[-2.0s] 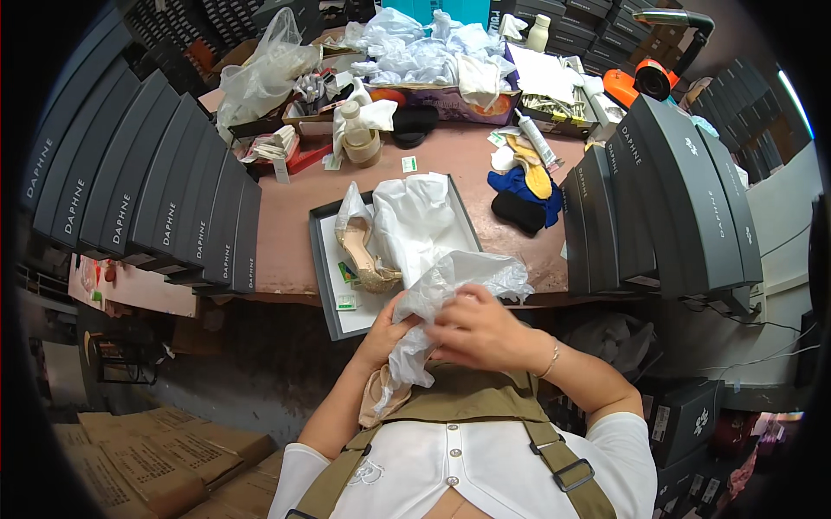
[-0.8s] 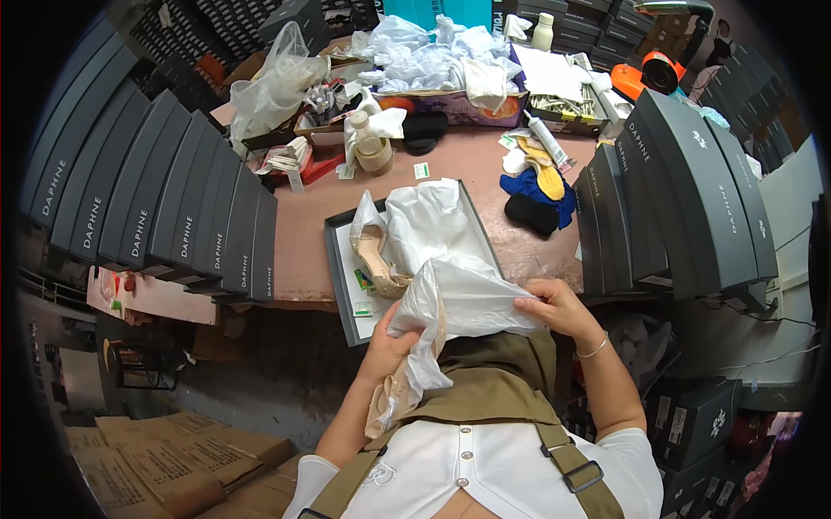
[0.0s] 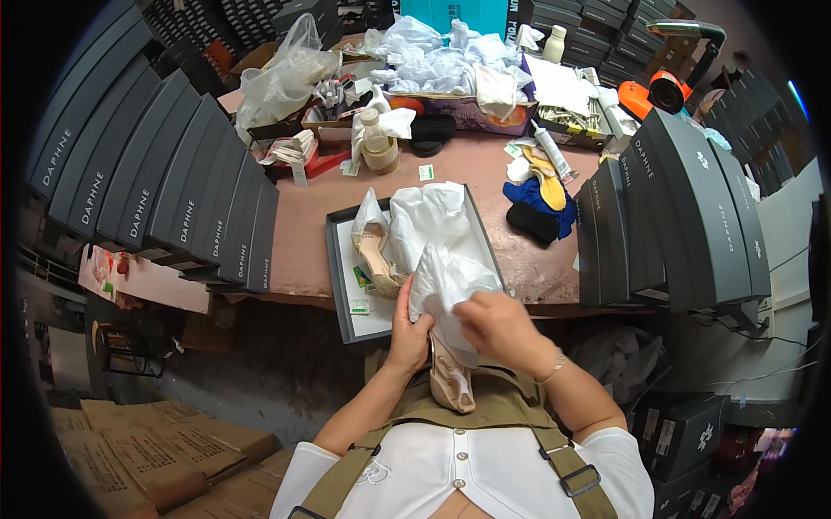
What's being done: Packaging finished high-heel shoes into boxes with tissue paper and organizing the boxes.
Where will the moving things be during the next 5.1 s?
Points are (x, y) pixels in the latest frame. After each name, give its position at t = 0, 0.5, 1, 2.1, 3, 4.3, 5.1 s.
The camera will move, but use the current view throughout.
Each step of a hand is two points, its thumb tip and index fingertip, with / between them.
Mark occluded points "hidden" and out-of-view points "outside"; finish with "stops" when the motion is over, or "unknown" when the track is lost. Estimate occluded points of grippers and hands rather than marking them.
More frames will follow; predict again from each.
gold glitter high-heel shoe: (445, 357) (421, 353) (449, 340) (457, 348) (428, 366) (449, 340) (457, 342)
thin white tissue wrap: (448, 292) (468, 294) (437, 281) (449, 288) (459, 316) (440, 276) (458, 282)
left hand: (435, 316)/(419, 273) (426, 321)/(437, 270) (437, 293)/(419, 263) (446, 310)/(434, 275) (442, 324)/(457, 287) (442, 299)/(423, 264) (451, 309)/(444, 276)
right hand: (469, 326)/(464, 307) (486, 265)/(489, 254) (442, 281)/(445, 272) (460, 313)/(466, 287) (476, 297)/(471, 272) (466, 312)/(456, 269) (450, 261)/(449, 229)

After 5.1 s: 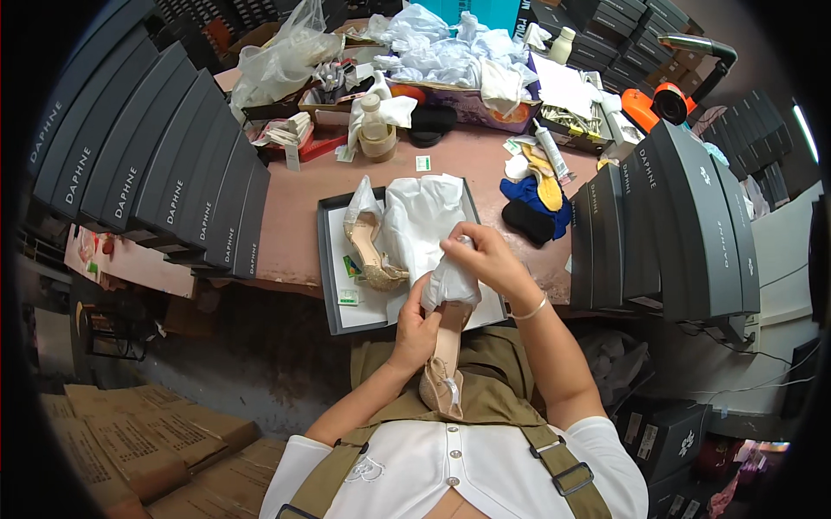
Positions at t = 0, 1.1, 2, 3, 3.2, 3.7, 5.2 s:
gold glitter high-heel shoe: (448, 340) (467, 275) (462, 270) (448, 283) (453, 291) (512, 255) (519, 265)
gold glitter high-heel shoe: (367, 237) (375, 248) (398, 286) (402, 292) (406, 298) (421, 284) (515, 363)
thin white tissue wrap: (452, 279) (464, 211) hidden (448, 348) (454, 353) (529, 298) (535, 295)
white dust bag: (423, 214) (423, 214) (423, 214) (423, 214) (423, 214) (423, 214) (462, 243)
left hand: (443, 306)/(438, 272) (379, 287)/(395, 270) (402, 309)/(410, 292) (392, 262)/(424, 266) (394, 264)/(424, 269) (412, 309)/(416, 299) (373, 222)/(373, 212)
right hand: (445, 257)/(444, 224) (467, 297)/(451, 273) (461, 309)/(459, 296) (472, 244)/(437, 268) (476, 252)/(454, 267) (499, 246)/(499, 222) (521, 373)/(491, 332)

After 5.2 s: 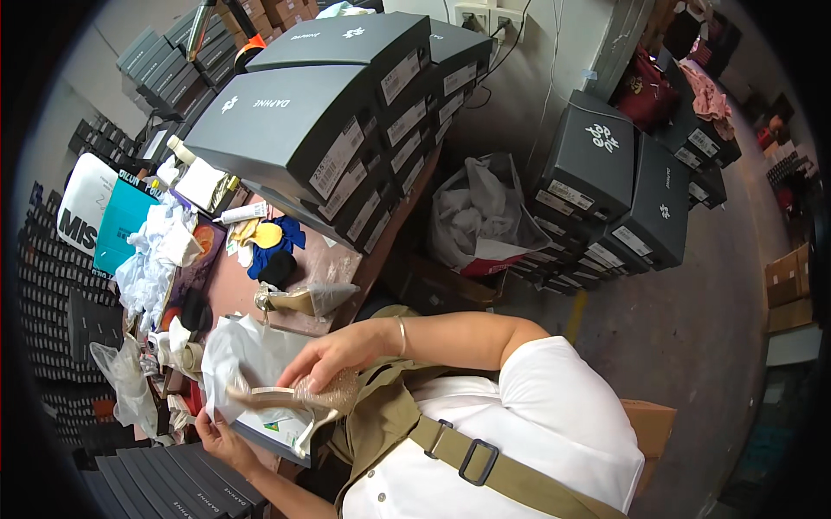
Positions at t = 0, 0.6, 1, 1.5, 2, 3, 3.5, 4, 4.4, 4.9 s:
gold glitter high-heel shoe: (288, 396) (283, 404) (279, 376) (279, 351) (261, 370) (245, 359) (237, 434) hidden hidden hidden
white dust bag: (240, 361) (237, 365) (231, 360) (224, 359) (209, 383) (241, 367) (233, 427) (311, 358) (295, 350) (281, 361)
white dust bag: hidden hidden hidden (235, 412) (235, 412) (235, 412) (235, 412) (237, 360) (236, 349) (182, 361)
left hand: (209, 414)/(209, 408) (238, 406)/(219, 386) (216, 381)/(210, 380) (241, 374)/(229, 363) (213, 398)/(193, 383) (326, 397)/(302, 381) (236, 461)/(238, 442) (304, 375)/(306, 357) (294, 352)/(294, 336) (213, 369)/(210, 361)
right hand: (308, 390)/(279, 390) (308, 410)/(280, 394) (312, 373)/(288, 369) (312, 327)/(285, 355) (286, 340)/(262, 363) (241, 364)/(237, 362) (268, 433)/(244, 412) (331, 360)/(325, 347) (322, 357)/(313, 344) (311, 376)/(298, 363)

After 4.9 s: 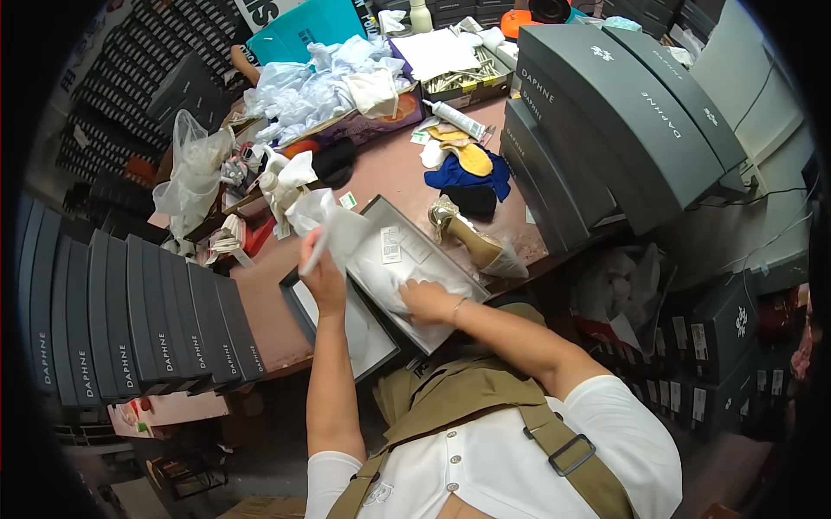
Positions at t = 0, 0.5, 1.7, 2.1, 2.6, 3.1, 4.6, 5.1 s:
gold glitter high-heel shoe: (475, 241) (470, 234) (424, 283) (453, 304) (473, 276) (404, 269) (424, 253) (360, 308)
thin white tissue wrap: (505, 263) (499, 263) hidden (398, 275) (397, 234) hidden hidden hidden
white dust bag: (400, 283) (424, 282) (400, 299) stops
white dust bag: (325, 227) (331, 253) (331, 253) (344, 246) (340, 262) (312, 260) (448, 262) (389, 338)
left hand: (328, 245)/(329, 233) (417, 285)/(419, 279) (426, 337)/(417, 302) (363, 233)/(354, 198) (321, 253)/(311, 263) (310, 316)/(309, 312) (476, 379)/(434, 337) (327, 327)/(291, 278)
right hand: (414, 314)/(409, 293) (486, 264)/(486, 240) (488, 235)/(450, 221) (517, 312)/(477, 292) (576, 255)/(505, 262) (482, 229)/(423, 252) (436, 282)/(412, 265) (434, 294)/(396, 283)

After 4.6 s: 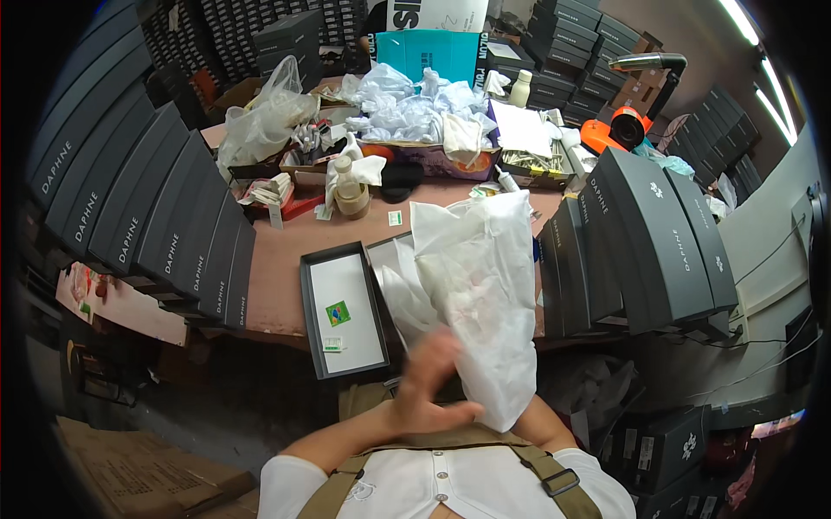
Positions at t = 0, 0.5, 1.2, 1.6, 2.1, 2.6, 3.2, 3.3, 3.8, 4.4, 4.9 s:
gold glitter high-heel shoe: (461, 285) (387, 307) hidden hidden hidden hidden hidden hidden hidden hidden hidden
white dust bag: (483, 298) (402, 343) (413, 293) (410, 295) hidden hidden hidden hidden hidden hidden hidden
gray shoebox base: (415, 298) (415, 298) (415, 298) (415, 298) (423, 321) (410, 326) (402, 321) (402, 329) (412, 327) (389, 264) (444, 213)
gray Daphne shoebox lid: (344, 311) (344, 311) (344, 311) (335, 310) (415, 254) (433, 301) (431, 298) (431, 309) (443, 313) (460, 264) (522, 221)
gray Daphne shoebox: (701, 240) (701, 240) (701, 240) (701, 240) (701, 240) (701, 240) (701, 240) (701, 240) (701, 240) (693, 239) (712, 263)
left hand: (475, 398)/(457, 350) (351, 310)/(336, 254) (421, 299)/(416, 271) (379, 321)/(373, 318) (379, 307)/(385, 302) (376, 311)/(370, 298) (369, 303)/(375, 303) (369, 306)/(377, 306) (380, 321)/(386, 324) (354, 322)/(389, 304) (381, 310)/(427, 265)
right hand: (464, 312)/(443, 292) (458, 321)/(421, 301) (414, 255)/(422, 235) (411, 290)/(405, 278) (451, 268)/(453, 260) (436, 293)/(449, 301) (436, 294)/(445, 306) (434, 302)/(445, 311) (449, 320)/(450, 314) (710, 303)/(733, 278) (735, 321)/(756, 298)

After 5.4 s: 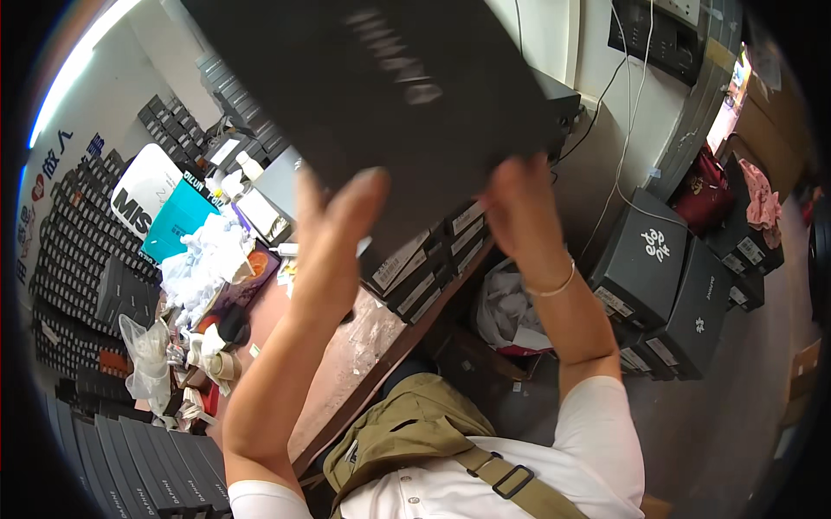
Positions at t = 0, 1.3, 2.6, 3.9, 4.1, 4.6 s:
gray Daphne shoebox lid: (283, 182) hidden (295, 402) (260, 442) stops
gray shoebox base: hidden hidden (325, 424) (282, 392) stops
stack of gray shoeboxes: (405, 279) (405, 279) (405, 279) (405, 279) (368, 217) (343, 243)
left hand: (347, 201)/(336, 153) (287, 444)/(276, 438) (280, 437)/(293, 422) (309, 288)/(323, 279) (323, 275)/(345, 263) (320, 293)/(340, 288)

